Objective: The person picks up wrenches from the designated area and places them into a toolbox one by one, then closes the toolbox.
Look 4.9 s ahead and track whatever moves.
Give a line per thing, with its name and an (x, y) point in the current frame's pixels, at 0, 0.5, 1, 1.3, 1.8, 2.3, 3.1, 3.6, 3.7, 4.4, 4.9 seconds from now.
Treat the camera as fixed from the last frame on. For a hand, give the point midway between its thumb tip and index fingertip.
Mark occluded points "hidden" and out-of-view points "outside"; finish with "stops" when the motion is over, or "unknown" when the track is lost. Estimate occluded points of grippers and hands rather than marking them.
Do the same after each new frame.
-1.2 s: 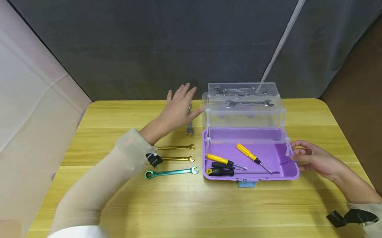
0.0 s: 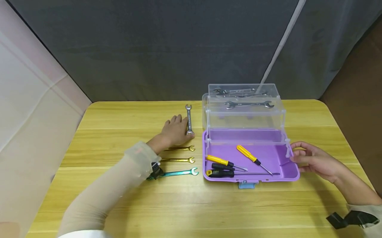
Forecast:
silver open-end wrench: (189, 120) (190, 120) (189, 119) (189, 118) (189, 116) (186, 112) (184, 110) (181, 106) (180, 104) (182, 101) (188, 98)
left hand: (183, 127) (182, 130) (179, 129) (177, 130) (173, 125) (172, 113) (169, 112) (165, 108) (164, 107) (164, 102) (170, 99)

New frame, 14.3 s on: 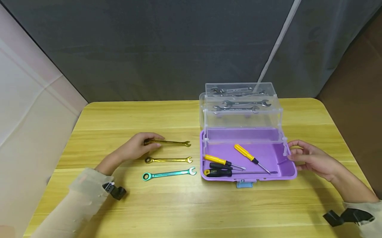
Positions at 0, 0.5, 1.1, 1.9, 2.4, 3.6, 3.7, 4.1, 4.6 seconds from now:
gold ratchet wrench: (167, 142) (167, 141) (166, 138) (168, 132) (172, 130) (209, 119) (212, 118) (222, 120) (228, 120)
left hand: (155, 142) (155, 142) (153, 138) (153, 133) (157, 131) (194, 120) (197, 120) (208, 120) (215, 121)

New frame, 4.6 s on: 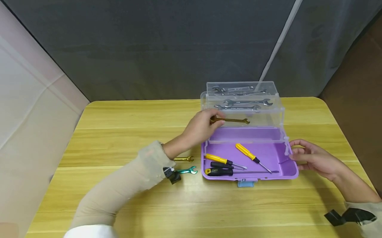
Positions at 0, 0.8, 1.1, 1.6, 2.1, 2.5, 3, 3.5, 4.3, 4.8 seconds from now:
gold ratchet wrench: (229, 120) (238, 119) stops
gold ratchet wrench: (180, 159) (180, 159) (180, 159) (180, 159) (180, 159) (180, 159) (180, 159) (180, 159) (180, 159) (170, 159)
left hand: (216, 120) (216, 124) (217, 122) (215, 122) (213, 121) (199, 126) (180, 133) (163, 143) (149, 160) (147, 159)

